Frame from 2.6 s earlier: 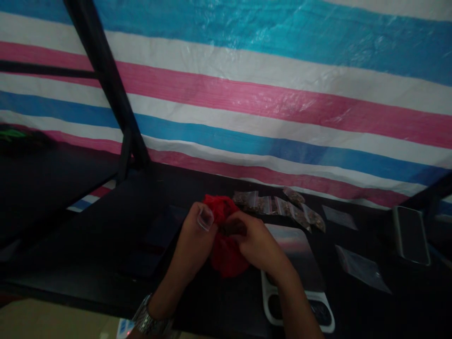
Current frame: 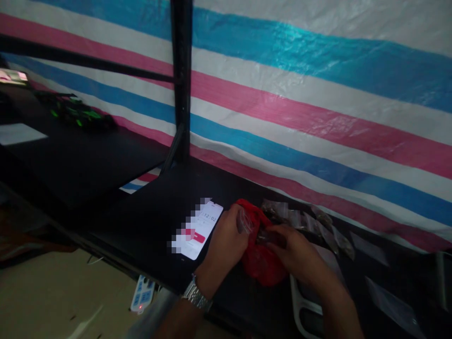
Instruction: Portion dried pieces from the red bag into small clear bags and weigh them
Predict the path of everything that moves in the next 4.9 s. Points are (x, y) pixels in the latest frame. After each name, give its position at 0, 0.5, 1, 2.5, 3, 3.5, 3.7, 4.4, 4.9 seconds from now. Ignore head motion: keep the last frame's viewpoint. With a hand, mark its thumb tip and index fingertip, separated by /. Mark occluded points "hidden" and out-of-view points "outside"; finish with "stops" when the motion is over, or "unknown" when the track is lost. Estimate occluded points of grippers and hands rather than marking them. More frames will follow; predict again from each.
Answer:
red plastic bag: (261, 247) (262, 233) (283, 247) (278, 234) (277, 234) (270, 232) (276, 235) (277, 234) (281, 234)
small clear scoop cup: (266, 236) (274, 238) (282, 260) (270, 236) (270, 235) (269, 235) stops
small clear zip bag: (244, 222) (266, 259) (245, 229) (239, 220) (240, 221) (243, 223) (245, 224) (247, 226) (251, 227)
left hand: (242, 228)/(247, 216) (261, 256)/(258, 247) (256, 242)/(252, 228) (257, 231)/(243, 215) (254, 233)/(242, 215) unknown
right hand: (271, 243)/(262, 234) (280, 246)/(269, 234) (284, 273)/(277, 262) (277, 252)/(268, 238) (274, 247)/(269, 234) (276, 250)/(267, 235) (274, 250)/(266, 235) (279, 253)/(271, 238) (278, 251)/(270, 235)

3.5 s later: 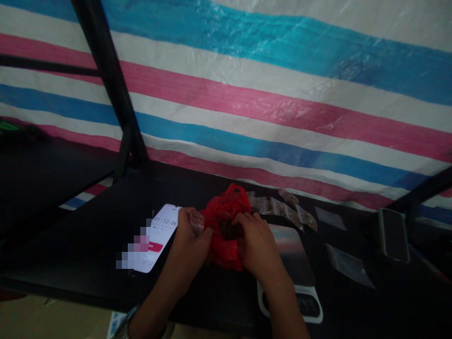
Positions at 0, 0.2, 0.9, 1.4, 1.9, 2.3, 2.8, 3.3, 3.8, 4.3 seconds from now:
red plastic bag: (226, 226) (227, 228) (229, 228) (232, 227) (225, 226) (223, 230) (223, 230) (223, 230) (229, 237) (224, 230)
small clear scoop cup: (233, 229) (232, 234) (236, 233) (235, 232) (227, 228) (225, 221) (217, 224) (234, 226) (237, 234) (230, 238)
small clear zip bag: (199, 223) (201, 223) (205, 224) (208, 225) (201, 221) (212, 224) (210, 229) (207, 233) (216, 238) (202, 226)
right hand: (241, 242)/(231, 229) (239, 242)/(230, 229) (244, 244)/(235, 231) (243, 242)/(236, 228) (232, 238)/(226, 226) (230, 228)/(218, 215) (229, 226)/(204, 216) (244, 230)/(230, 220) (251, 239)/(234, 229) (238, 247)/(223, 237)

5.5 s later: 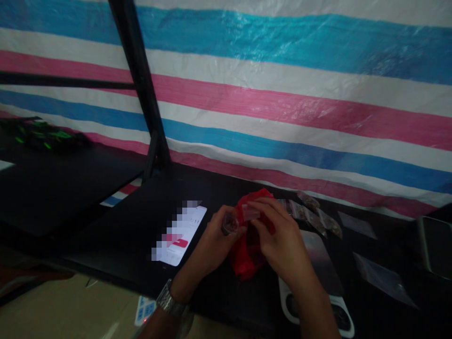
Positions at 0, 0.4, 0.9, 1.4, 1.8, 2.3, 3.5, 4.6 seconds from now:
small clear zip bag: (230, 223) (221, 219) (251, 225) (339, 251) (318, 258) (320, 259) (309, 252) (291, 231)
left hand: (243, 226)/(240, 219) (230, 216)/(217, 203) (248, 234)/(242, 208) (284, 226)/(288, 216) (281, 231)/(289, 232) (275, 243)/(286, 241) (293, 242)/(294, 237) (295, 219)/(292, 223)
right hand: (258, 218)/(244, 206) (251, 230)/(245, 211) (266, 224)/(262, 229) (329, 224)/(321, 230) (324, 230)/(316, 232) (340, 220)/(329, 221) (314, 229)/(309, 224) (302, 218)/(308, 208)

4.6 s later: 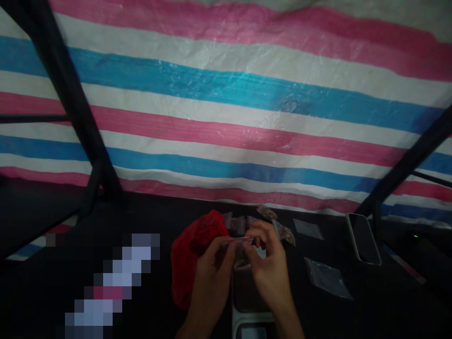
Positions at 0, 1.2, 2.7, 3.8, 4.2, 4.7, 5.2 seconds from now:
red plastic bag: (196, 252) (201, 256) (189, 253) (191, 249) (194, 246) (195, 239) (197, 239)
small clear scoop cup: hidden hidden hidden (203, 253) (207, 248) (199, 242) (203, 246)
small clear zip bag: (241, 252) (293, 238) stops
small clear zip bag: (328, 279) (322, 277) (200, 251) (180, 270) (176, 261) (172, 261) (171, 261)
left hand: (236, 242)/(239, 244) (183, 246)/(182, 234) (208, 254)/(206, 232) (181, 271)/(184, 264) (182, 260)/(183, 251) (178, 259)/(183, 242) (176, 259)/(185, 242)
right hand: (244, 239)/(249, 227) (314, 245)/(313, 242) (230, 245)/(230, 238) (212, 260)/(207, 242) (208, 254)/(204, 239) (202, 246)/(193, 233) (202, 249)/(193, 235)

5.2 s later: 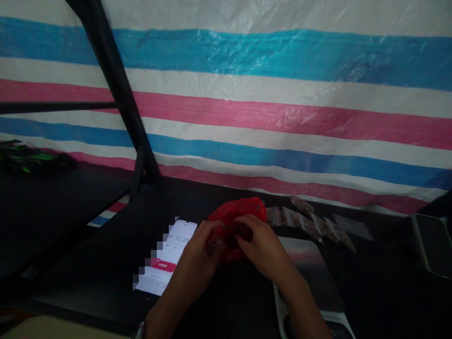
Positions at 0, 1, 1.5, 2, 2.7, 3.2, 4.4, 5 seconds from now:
red plastic bag: (237, 224) (238, 230) (240, 229) (234, 232) (230, 229) (229, 233) (225, 236) (237, 225)
small clear scoop cup: (241, 231) (241, 233) (239, 230) (240, 231) (237, 234) (236, 241) (243, 242) (231, 241)
small clear zip bag: (215, 242) (212, 245) (211, 244) (206, 242) (201, 239) (206, 240) (199, 234) (222, 244)
left hand: (218, 241)/(225, 226) (218, 247)/(222, 225) (220, 245)/(223, 221) (217, 241)/(217, 220) (214, 238)/(213, 219) (218, 241)/(218, 223) (214, 233)/(206, 214) (221, 243)/(220, 219)
right hand: (240, 234)/(231, 220) (234, 240)/(228, 220) (241, 238)/(233, 217) (238, 236)/(231, 215) (234, 239)/(228, 218) (243, 253)/(228, 234) (239, 253)/(234, 226) (233, 250)/(214, 234)

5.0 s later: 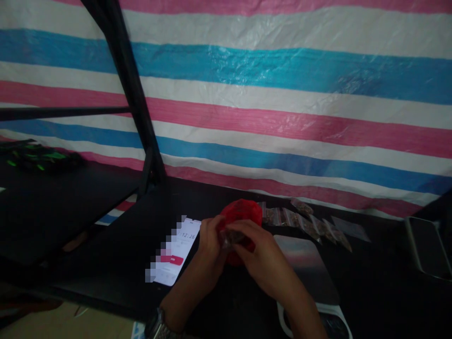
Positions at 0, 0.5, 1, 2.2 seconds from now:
red plastic bag: (241, 224) (241, 224) (241, 224) (248, 232)
small clear scoop cup: (235, 237) (239, 231) (239, 243) (257, 244)
small clear zip bag: (226, 241) (231, 237) (233, 246) (231, 237)
left hand: (225, 240)/(225, 218) (228, 238)/(234, 228) (241, 253)/(241, 231) (235, 238)/(228, 225)
right hand: (237, 246)/(220, 231) (245, 242)/(231, 219) (248, 244)/(222, 235) (265, 251)/(249, 239)

